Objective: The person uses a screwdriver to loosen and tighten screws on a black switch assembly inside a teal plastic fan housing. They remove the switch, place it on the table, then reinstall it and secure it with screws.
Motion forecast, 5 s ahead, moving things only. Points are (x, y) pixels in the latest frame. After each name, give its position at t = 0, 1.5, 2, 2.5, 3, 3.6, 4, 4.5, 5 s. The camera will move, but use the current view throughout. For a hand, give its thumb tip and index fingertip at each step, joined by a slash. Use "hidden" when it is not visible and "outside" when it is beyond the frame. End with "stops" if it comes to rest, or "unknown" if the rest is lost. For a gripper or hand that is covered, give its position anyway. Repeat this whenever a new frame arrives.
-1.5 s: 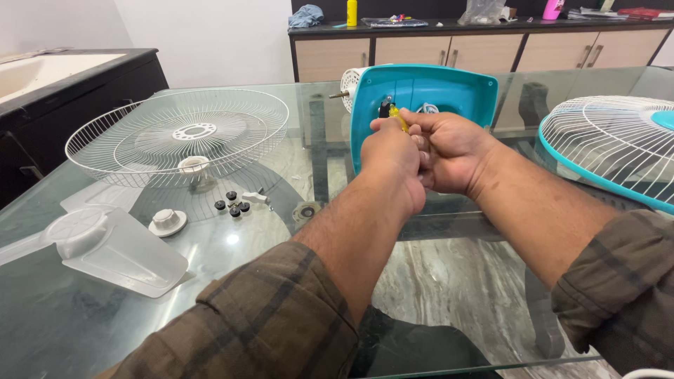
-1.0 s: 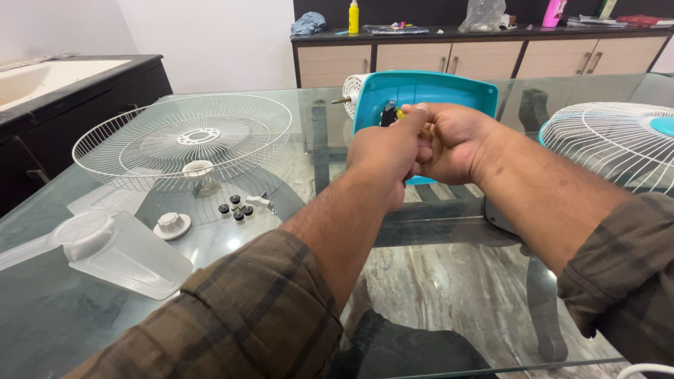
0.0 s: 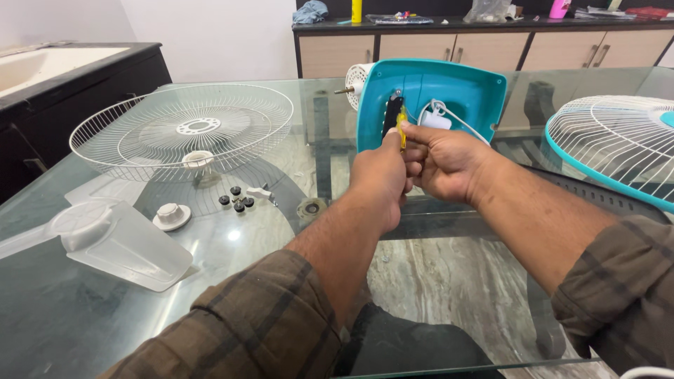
yellow screwdriver: (402, 120) (400, 119) (401, 120) (403, 114) (399, 115) (409, 118) (424, 116) (420, 111) (424, 110)
left hand: (395, 130)/(413, 153) (402, 133)/(418, 158) (406, 130)/(423, 156) (414, 115)/(422, 142) (415, 113)/(431, 134) (396, 115)/(416, 133) (395, 112)/(401, 144) (362, 121)/(351, 91) (353, 125)/(358, 115)
right hand: (401, 120)/(399, 134) (408, 120)/(398, 133) (407, 119)/(403, 131) (409, 101)/(413, 119) (401, 103)/(405, 116) (408, 100)/(408, 114) (426, 106)/(413, 115) (422, 107)/(420, 114) (424, 102)/(424, 118)

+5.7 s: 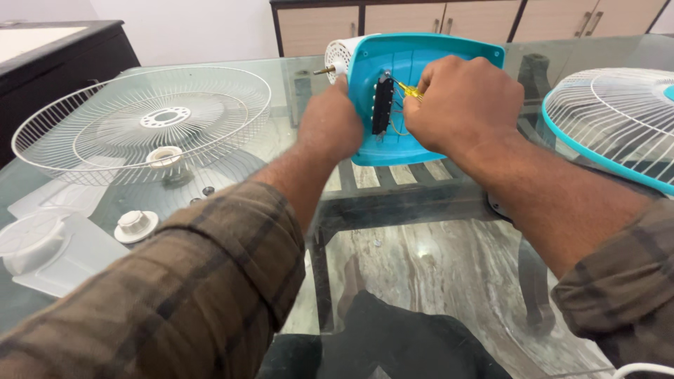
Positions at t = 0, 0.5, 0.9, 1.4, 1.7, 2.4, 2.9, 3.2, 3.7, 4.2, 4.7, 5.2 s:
yellow screwdriver: (409, 91) (409, 99) (408, 108) (411, 96) (410, 86) (412, 89) (412, 102) (410, 111) (401, 114) (405, 113) (407, 109) (417, 95)
left hand: (345, 112)/(344, 81) (405, 79)/(404, 99) (400, 81)/(403, 102) (335, 112)/(342, 89) (337, 113)/(344, 91) (338, 113)/(344, 92) (407, 76)/(405, 100) (404, 80)/(403, 98) (376, 92)/(364, 105) (347, 112)/(341, 86) (351, 109)/(336, 68) (337, 106)/(343, 65)
right hand: (418, 105)/(427, 97) (406, 109)/(421, 102) (420, 96)/(402, 119) (424, 88)/(407, 105) (424, 85)/(420, 110) (408, 98)/(420, 81) (405, 106)/(418, 99) (386, 127)/(417, 97) (416, 116)/(393, 123) (420, 115)/(395, 124) (418, 106)/(400, 118) (423, 86)/(411, 103)

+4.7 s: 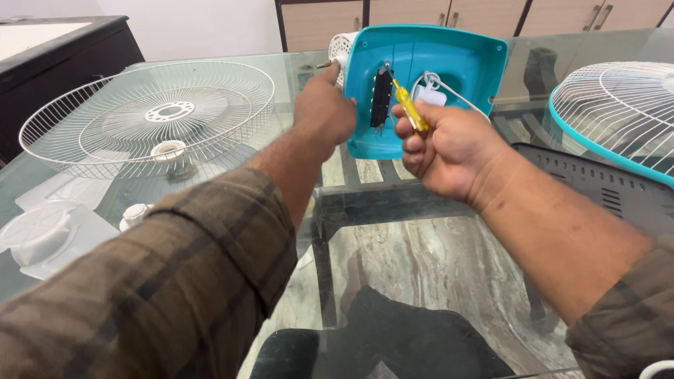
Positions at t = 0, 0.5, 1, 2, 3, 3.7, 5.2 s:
yellow screwdriver: (405, 102) (415, 87) (403, 84) (412, 86) (398, 102) (404, 84) (400, 103)
left hand: (350, 103)/(335, 62) (336, 100)/(342, 59) (337, 104)/(343, 66) (341, 109)/(340, 67) (387, 78)/(400, 86) (336, 96)/(343, 69) (390, 76)/(394, 90)
right hand: (416, 99)/(399, 111) (421, 78)/(410, 95) (406, 88)/(416, 94) (410, 97)/(412, 78) (400, 100)/(392, 117) (415, 80)/(409, 111) (385, 114)/(405, 98)

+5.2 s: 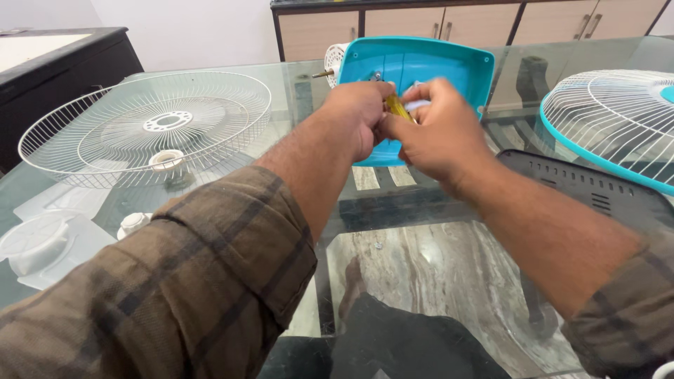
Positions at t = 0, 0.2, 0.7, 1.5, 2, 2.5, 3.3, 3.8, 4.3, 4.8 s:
yellow screwdriver: (397, 107) (395, 109) (393, 94) (408, 101) (400, 105) (403, 114) (399, 103) (402, 114) (399, 110) (405, 108)
left hand: (387, 82)/(391, 96) (384, 83)/(395, 96) (350, 70)/(319, 59) (329, 105)/(339, 87) (331, 104)/(338, 74) (400, 88)/(394, 104) (386, 81)/(395, 91) (402, 83)/(394, 97) (393, 78)/(395, 96) (393, 81)/(396, 95)
right hand: (382, 118)/(402, 103) (411, 94)/(391, 111) (408, 88)/(389, 97) (416, 122)/(427, 110) (394, 123)/(402, 129) (388, 137)/(416, 125) (411, 93)/(397, 104) (401, 95)/(393, 110) (408, 98)/(389, 111) (407, 99)/(401, 112)

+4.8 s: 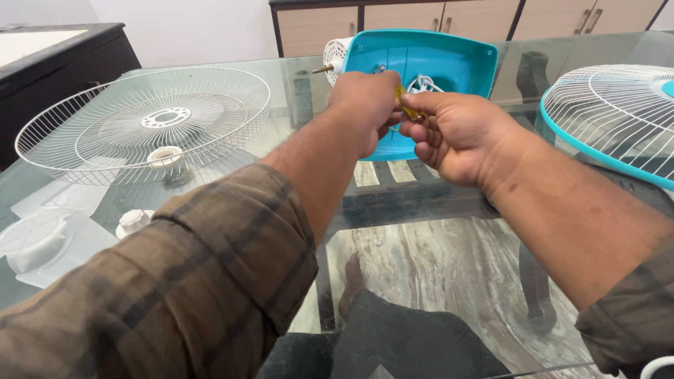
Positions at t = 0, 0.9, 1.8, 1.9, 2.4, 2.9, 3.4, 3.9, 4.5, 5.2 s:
yellow screwdriver: (406, 103) (399, 89) (406, 88) (398, 96) (392, 105) (392, 113) (392, 104) (391, 99) (402, 100) (402, 109)
left hand: (395, 76)/(398, 90) (384, 72)/(396, 82) (395, 69)/(398, 84) (389, 73)/(393, 88) (385, 81)/(390, 99) (393, 79)/(390, 101) (384, 76)/(396, 94) (380, 80)/(401, 88) (389, 76)/(402, 89) (397, 81)/(400, 97)
right hand: (409, 94)/(403, 107) (415, 81)/(398, 91) (411, 72)/(400, 96) (405, 79)/(394, 102) (407, 104)/(381, 113) (403, 105)/(388, 119) (403, 94)/(387, 115) (402, 102)/(393, 109) (418, 78)/(399, 113) (408, 95)/(395, 116)

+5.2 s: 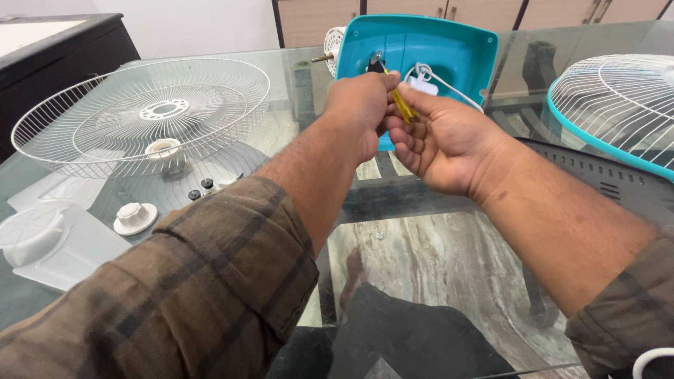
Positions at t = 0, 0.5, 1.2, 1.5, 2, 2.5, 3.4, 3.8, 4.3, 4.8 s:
yellow screwdriver: (399, 101) (398, 99) (398, 109) (386, 136) (384, 159) (375, 164) (376, 168) stops
small metal screw: (378, 56) (378, 56) (372, 69) (355, 105) hidden hidden hidden hidden hidden hidden
left hand: (395, 72)/(398, 89) (363, 56)/(384, 77) (366, 60)/(372, 70) (354, 102)/(353, 113) (281, 166)/(268, 166) (234, 211)/(223, 210) (238, 218)/(227, 223) (249, 204)/(237, 197) (246, 206)/(248, 199) (253, 206)/(247, 188)
right hand: (406, 86)/(392, 109) (411, 95)/(395, 116) (416, 120)/(404, 137) (400, 151)/(397, 166) (397, 173)/(401, 176) (390, 178)/(395, 177) (389, 182)/(395, 176) (387, 184)/(396, 177) (386, 185)/(393, 180) (386, 186)/(392, 182)

